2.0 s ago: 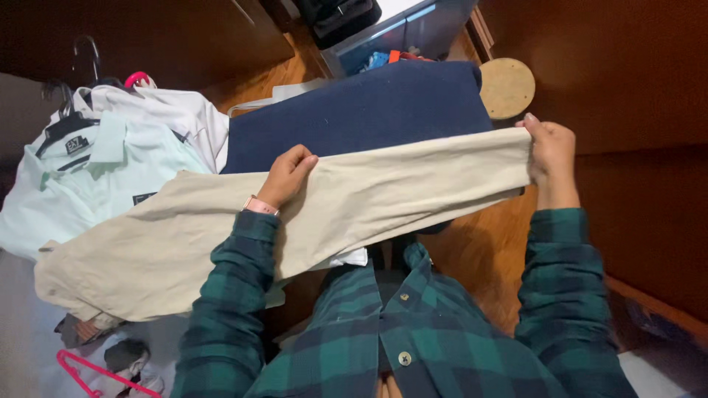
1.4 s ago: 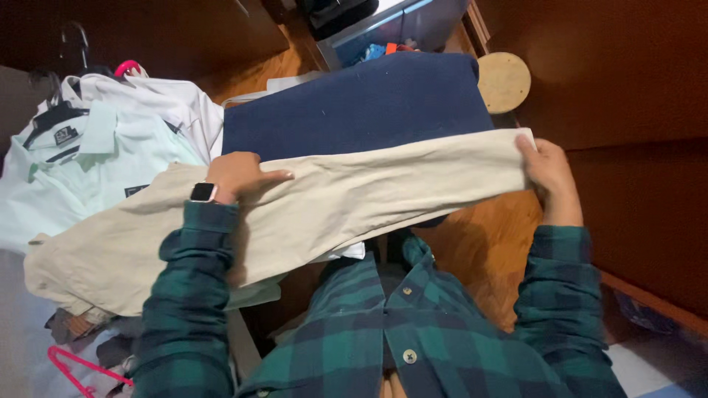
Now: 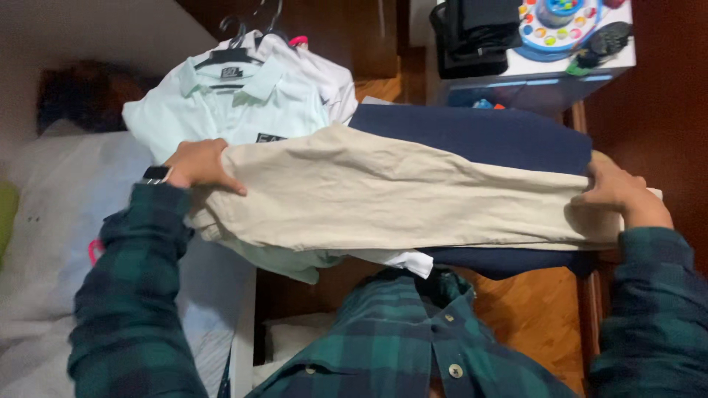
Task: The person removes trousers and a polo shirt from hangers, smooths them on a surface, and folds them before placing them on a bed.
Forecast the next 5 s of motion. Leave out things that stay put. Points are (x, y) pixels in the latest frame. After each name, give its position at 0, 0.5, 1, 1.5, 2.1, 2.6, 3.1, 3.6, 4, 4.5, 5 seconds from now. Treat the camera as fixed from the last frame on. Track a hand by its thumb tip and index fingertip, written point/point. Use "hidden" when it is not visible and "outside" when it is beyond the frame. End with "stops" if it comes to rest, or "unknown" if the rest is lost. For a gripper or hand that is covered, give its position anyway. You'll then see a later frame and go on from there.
beige trousers: (382, 199) (332, 169) (362, 186) (365, 183) (369, 180) (369, 180) (369, 180) (363, 188) (381, 192) (416, 178) (352, 183)
left hand: (245, 192)/(226, 160) (110, 184)/(103, 163) (204, 213)/(206, 203) (337, 245)/(336, 227) (402, 242)/(393, 212) (423, 241)/(394, 191) unknown
right hand: (574, 203)/(582, 177) (693, 188)/(699, 178) (609, 214)/(610, 220) (648, 208)/(639, 224) (537, 205)/(546, 190) (467, 214)/(475, 197) (447, 210)/(447, 210) (616, 216)/(617, 221) (696, 238)/(685, 216) (687, 261)/(706, 210) (449, 186)/(466, 159)

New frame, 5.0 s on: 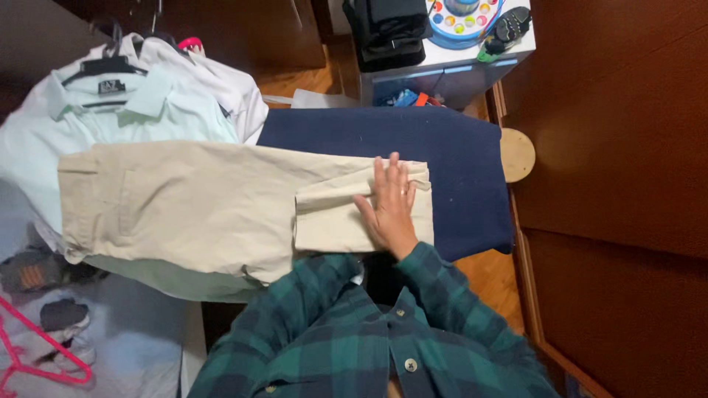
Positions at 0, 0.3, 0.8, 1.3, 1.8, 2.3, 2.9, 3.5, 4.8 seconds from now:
beige trousers: (254, 208) (253, 207) (255, 207) (261, 208) (259, 208) (264, 205) (259, 210) (270, 214) (447, 190)
left hand: (342, 208)/(368, 176) (277, 196)/(315, 184) (299, 236)/(284, 213) (304, 209)/(285, 213) (293, 220)/(286, 228) (297, 227)/(293, 235) (316, 189)/(305, 189) (192, 208)/(142, 218) (304, 234)/(281, 225)
right hand: (363, 195)/(378, 163) (401, 186)/(405, 169) (423, 174)/(419, 172) (408, 181)/(413, 181) (401, 171)/(405, 169) (409, 188)/(423, 180) (419, 188)/(423, 188) (404, 229)/(412, 220) (638, 179)/(667, 140)

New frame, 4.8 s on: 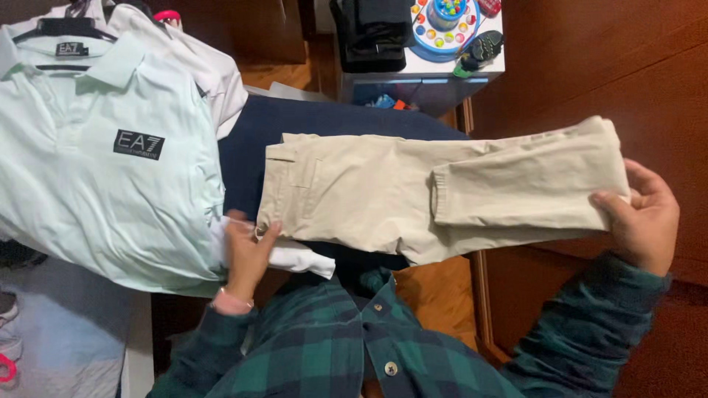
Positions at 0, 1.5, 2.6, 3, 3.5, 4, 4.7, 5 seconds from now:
beige trousers: (431, 193) (350, 197) (358, 194) (358, 194) (360, 190) (354, 177) (366, 187) (366, 187)
left hand: (282, 228)/(259, 218) (316, 187)/(308, 190) (318, 176)/(294, 153) (349, 194)/(321, 152) (350, 226)/(324, 184) (227, 171)/(265, 153) (377, 206)/(367, 166) (356, 212)/(327, 166)
right hand: (593, 196)/(618, 164) (371, 168)/(375, 158) (372, 197)/(392, 162) (386, 190)/(418, 164) (401, 188)/(407, 183) (421, 219)/(398, 226) (393, 186)/(405, 161) (423, 158)/(436, 138)

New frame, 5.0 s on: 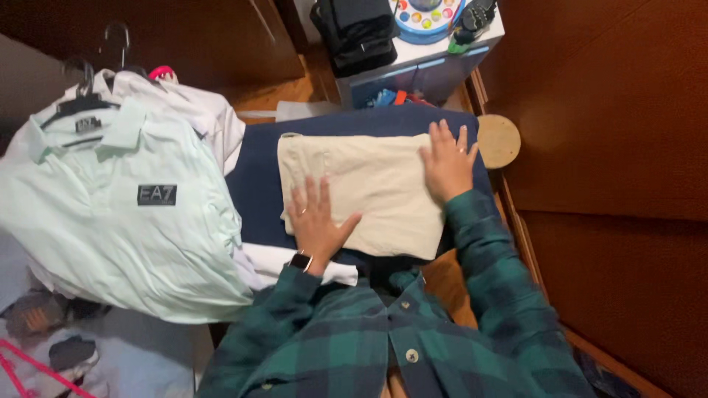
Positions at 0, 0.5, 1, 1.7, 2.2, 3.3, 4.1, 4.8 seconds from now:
beige trousers: (363, 193) (368, 193) (369, 192) (373, 191) (369, 191) (364, 203) (332, 223) (120, 275)
left hand: (362, 218)/(324, 180) (414, 253)/(429, 239) (420, 263)/(422, 249) (300, 225)/(301, 228) (288, 219)/(290, 220) (303, 198)/(301, 196) (267, 238)/(266, 228) (63, 306)/(67, 287)
right hand: (420, 151)/(430, 127) (414, 142)/(439, 141) (429, 112)/(442, 124) (428, 230)/(438, 235) (431, 237)/(433, 243) (436, 207)/(432, 200) (439, 190)/(421, 186) (218, 232)/(212, 231)

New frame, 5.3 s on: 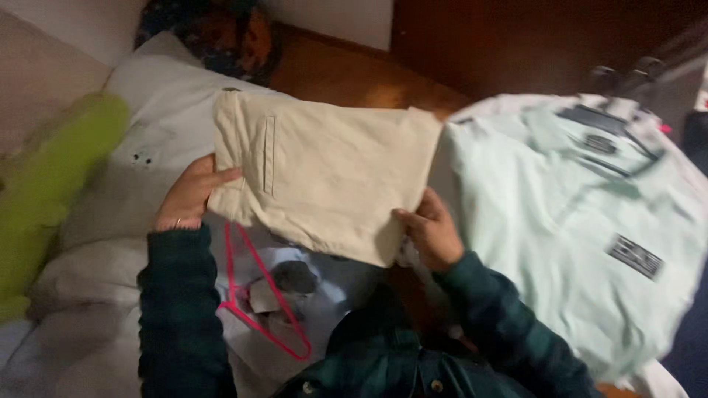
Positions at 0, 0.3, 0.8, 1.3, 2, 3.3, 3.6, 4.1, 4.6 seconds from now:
beige trousers: (323, 174) (298, 157) (313, 168) stops
mint green polo shirt: (575, 243) (575, 243) (575, 243) (575, 243) (570, 249) outside outside outside outside
black plastic hanger: (598, 119) (598, 119) (598, 119) (598, 119) (598, 119) outside outside outside outside
left hand: (245, 170)/(247, 158) (244, 148)/(245, 143) (274, 158)/(262, 150) (340, 135)/(311, 106) (523, 127)/(503, 107) outside outside outside outside/(697, 274)
right hand: (396, 211)/(403, 190) (356, 190)/(358, 180) (359, 180)/(367, 174) (334, 186)/(334, 149) (568, 300)/(611, 274) outside outside outside outside

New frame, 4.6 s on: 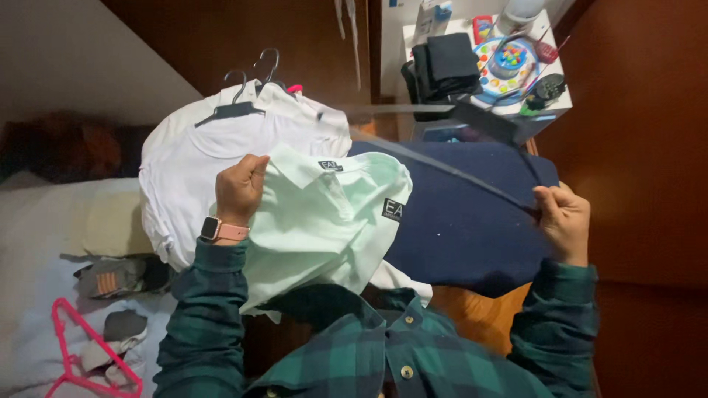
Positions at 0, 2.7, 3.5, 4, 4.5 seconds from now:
mint green polo shirt: (321, 227) (318, 234) (371, 226) (435, 83) (436, 178)
black plastic hanger: (485, 122) (25, 342) (65, 349) (119, 358) (119, 358)
left hand: (264, 162)/(261, 172) (50, 299)/(6, 331) (362, 179)/(372, 160) (310, 10)/outside (363, 229)/(359, 231)
right hand: (535, 187)/(539, 219) (345, 269)/(355, 257) (435, 193)/(430, 162) outside (500, 241)/(480, 223)

